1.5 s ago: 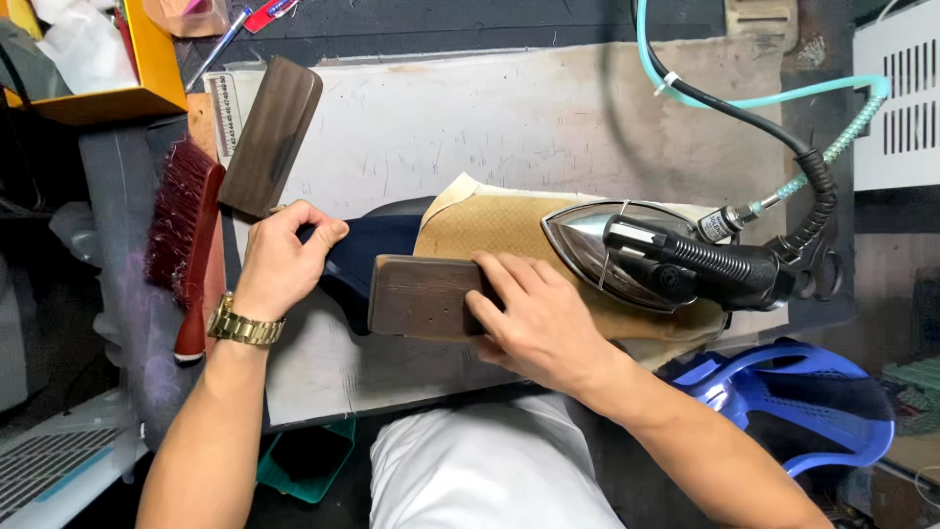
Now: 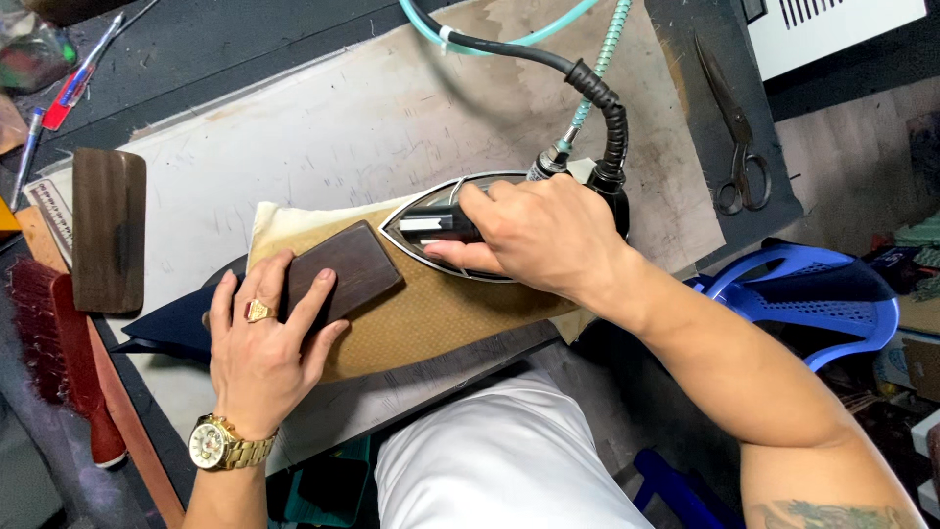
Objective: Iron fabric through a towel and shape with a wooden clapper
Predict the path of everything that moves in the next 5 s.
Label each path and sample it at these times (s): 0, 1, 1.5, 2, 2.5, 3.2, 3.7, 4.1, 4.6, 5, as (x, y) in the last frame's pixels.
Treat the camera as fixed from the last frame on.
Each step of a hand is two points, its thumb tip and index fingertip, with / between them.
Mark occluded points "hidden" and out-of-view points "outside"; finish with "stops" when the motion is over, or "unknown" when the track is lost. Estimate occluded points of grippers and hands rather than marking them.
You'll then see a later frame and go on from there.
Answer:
steam iron with black handle: (502, 228) (508, 225) (566, 216) (593, 213) (588, 261) (619, 291) (610, 267) (580, 223) (566, 219) (566, 214)
dark wooden clapper with small holes: (320, 281) (320, 282) (377, 255) (376, 258) (378, 257) (378, 253) (381, 254) (380, 255) (373, 258) (372, 264)
left hand: (343, 319)/(329, 276) (345, 317)/(329, 277) (395, 288)/(379, 242) (405, 291)/(398, 247) (408, 286)/(395, 246) (406, 287)/(392, 247) (405, 284)/(394, 248) (410, 285)/(398, 244) (374, 292)/(347, 242) (219, 242)/(208, 219)
right hand: (434, 255)/(484, 213) (439, 264)/(464, 203) (501, 229)/(572, 195) (530, 265)/(579, 215) (539, 333)/(575, 274) (585, 375)/(620, 312) (546, 283)/(611, 255) (507, 239)/(566, 196) (527, 237)/(588, 205) (541, 240)/(600, 207)

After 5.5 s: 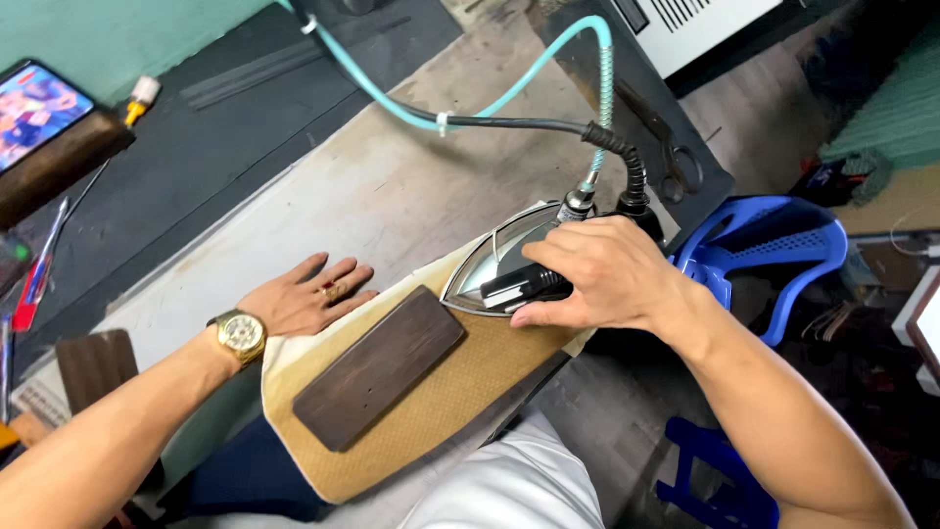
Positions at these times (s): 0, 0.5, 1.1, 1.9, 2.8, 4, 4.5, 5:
steam iron with black handle: (543, 262) (543, 258) (539, 261) (505, 302) (521, 284) (563, 284) (558, 297) (543, 280)
dark wooden clapper with small holes: (379, 367) (379, 367) (379, 367) (379, 367) (358, 340) (443, 339) (429, 343) (429, 343)
dark smooth wooden clapper: hidden (328, 292) (339, 240) (318, 246) (316, 254) (316, 254) (305, 247) (309, 244)
left hand: (337, 306)/(370, 293) (332, 313)/(361, 278) (337, 279)/(330, 211) (321, 280)/(314, 223) (384, 369)/(371, 327) (448, 377)/(447, 330) (290, 271)/(276, 213) (305, 279)/(298, 235)
right hand: (514, 322)/(525, 257) (506, 316)/(523, 255) (494, 312)/(552, 272) (471, 284)/(501, 281) (488, 260)/(531, 251) (542, 275)/(581, 238) (523, 299)/(557, 275) (519, 260)/(555, 229)

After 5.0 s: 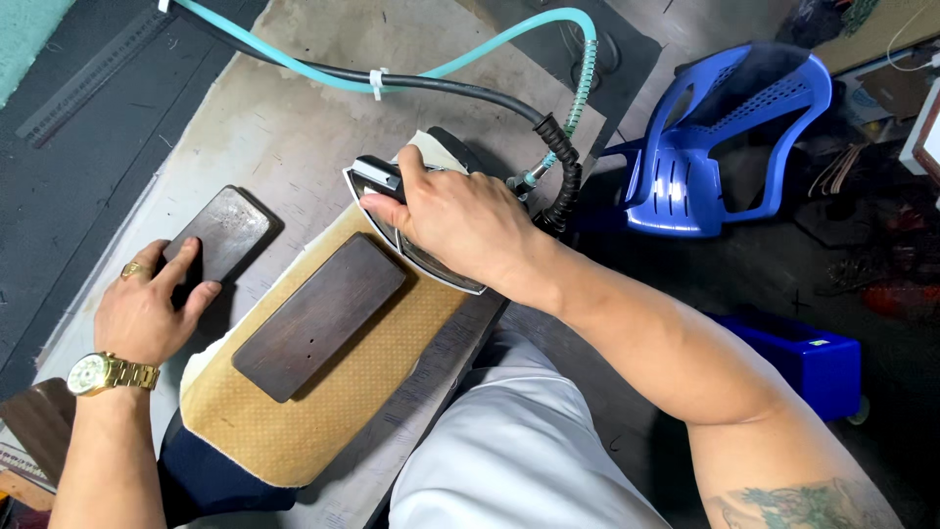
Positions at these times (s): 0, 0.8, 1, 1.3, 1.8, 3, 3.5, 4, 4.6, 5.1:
steam iron with black handle: (429, 220) (444, 205) (449, 195) (452, 174) (493, 111) (463, 75) stops
dark wooden clapper with small holes: (319, 316) (319, 316) (319, 316) (319, 316) (319, 316) (319, 319) (366, 269) (373, 254) stops
dark smooth wooden clapper: (206, 250) (197, 257) (119, 289) (385, 278) (422, 237) (479, 211) (469, 217) (462, 219) (463, 205) (463, 205)
tan pressing towel: (357, 331) (357, 331) (357, 331) (357, 331) (357, 331) (357, 331) (357, 331) (347, 338) (379, 312) (376, 303)
left hand: (213, 286)/(194, 243) (219, 293)/(185, 235) (165, 315)/(90, 268) (436, 299)/(356, 279) (459, 229)/(403, 236) (358, 334)/(309, 287) (399, 287)/(371, 250) (280, 394)/(271, 391) (431, 394)/(422, 390) outside
right hand: (367, 208)/(413, 162) (381, 186)/(436, 151) (390, 183)/(440, 133) (391, 173)/(433, 129) (451, 78)/(473, 68) (426, 190)/(411, 167) (413, 197)/(407, 183) (409, 199)/(405, 187) (396, 272)/(376, 221) (428, 209)/(424, 186)

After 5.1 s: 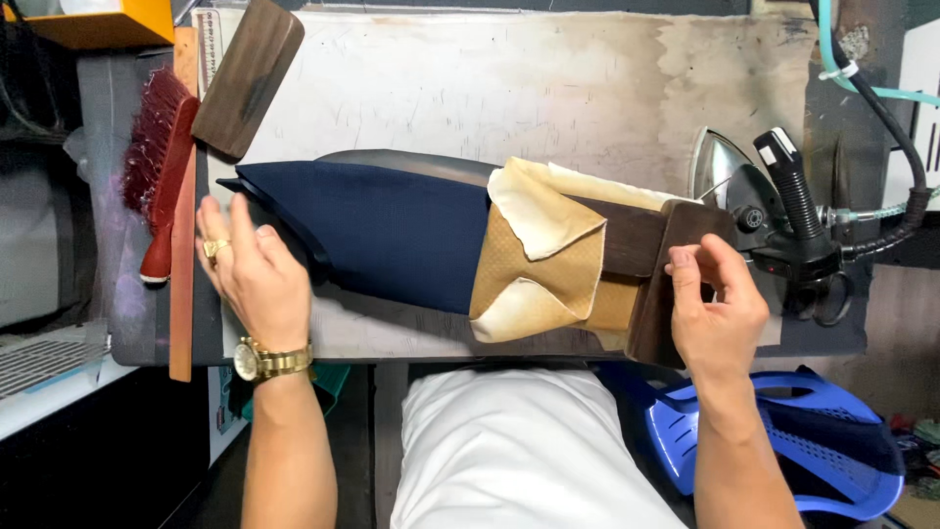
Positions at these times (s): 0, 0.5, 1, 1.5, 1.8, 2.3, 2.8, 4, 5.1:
tan pressing towel: (555, 257) (560, 248) (553, 225) stops
navy blue fabric piece: (379, 231) (410, 232) (392, 215) (379, 222) (373, 231) (356, 225) (353, 221) (347, 215) (376, 219)
left hand: (262, 232)/(237, 196) (391, 216)/(380, 174) (363, 175)/(356, 143) (352, 184)/(339, 186) (336, 185)/(329, 190) (333, 187)/(319, 171) (330, 167)/(324, 169) (303, 165)/(300, 163) (367, 165)/(347, 173)
right hand: (683, 255)/(699, 240) (584, 247)/(585, 239) (419, 240)/(423, 233) (406, 225)/(408, 223) (399, 240)/(403, 238) (377, 181)/(368, 167) (373, 175)/(361, 157) (385, 180)/(369, 155) (394, 217)/(396, 207)

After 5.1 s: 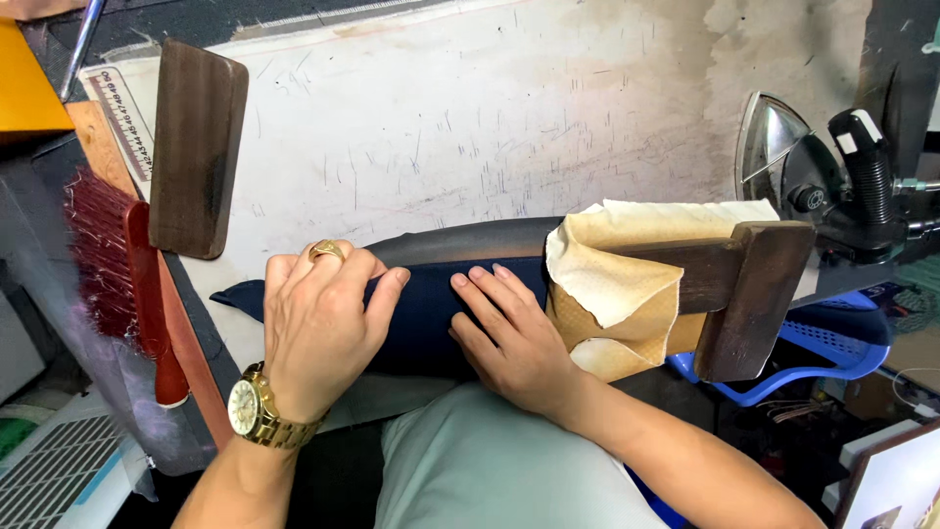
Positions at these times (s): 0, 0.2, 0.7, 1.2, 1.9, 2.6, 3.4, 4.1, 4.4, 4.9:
navy blue fabric piece: (420, 316) (422, 310) (378, 308) (400, 308) (420, 319) (401, 335) (402, 314) (420, 340) (406, 343) (408, 346)
left hand: (402, 274)/(379, 285) (404, 271)/(377, 277) (456, 324)/(472, 285) (482, 322)/(502, 292) (382, 284)/(384, 256) (384, 285)/(377, 283) (413, 331)/(408, 289) (398, 286)/(386, 262) (391, 294)/(380, 289) (402, 294)/(385, 294)
right hand: (449, 326)/(450, 316) (439, 321)/(443, 306) (474, 329)/(474, 310) (534, 321)/(539, 310) (450, 342)/(443, 327) (417, 284)/(391, 268) (427, 341)/(416, 325) (442, 301)/(434, 293) (418, 288)/(389, 274) (416, 294)/(386, 276)

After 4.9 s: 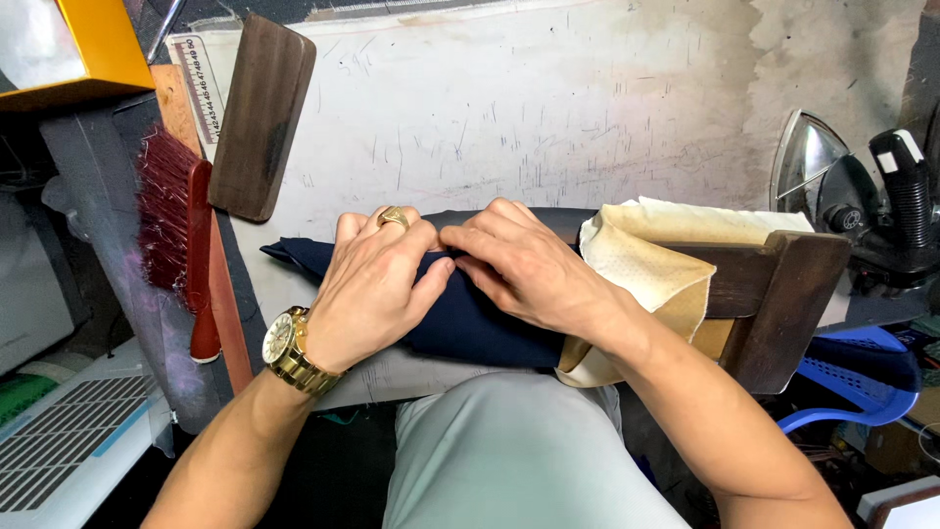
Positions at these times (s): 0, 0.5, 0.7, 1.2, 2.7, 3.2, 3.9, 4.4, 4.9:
tan pressing towel: (654, 287) (654, 287) (654, 287) (654, 287) (654, 287) (651, 277) (570, 300) (585, 315) (582, 316)
navy blue fabric piece: (448, 313) (447, 310) (447, 310) (439, 310) (429, 285) (452, 297) (416, 304) (418, 305) (391, 310)
left hand: (446, 263)/(429, 262) (440, 273)/(428, 267) (437, 268)/(427, 265) (425, 256)/(420, 259) (403, 251)/(394, 246) (384, 253)/(374, 248) (386, 254)/(371, 249) (385, 256)/(371, 249) (381, 259)/(374, 238)
right hand: (461, 263)/(436, 242) (457, 269)/(437, 249) (456, 263)/(436, 247) (441, 261)/(429, 230) (432, 336)/(426, 323) (575, 310)/(596, 291) (602, 270)/(609, 226) (484, 264)/(458, 247) (413, 337)/(403, 313)

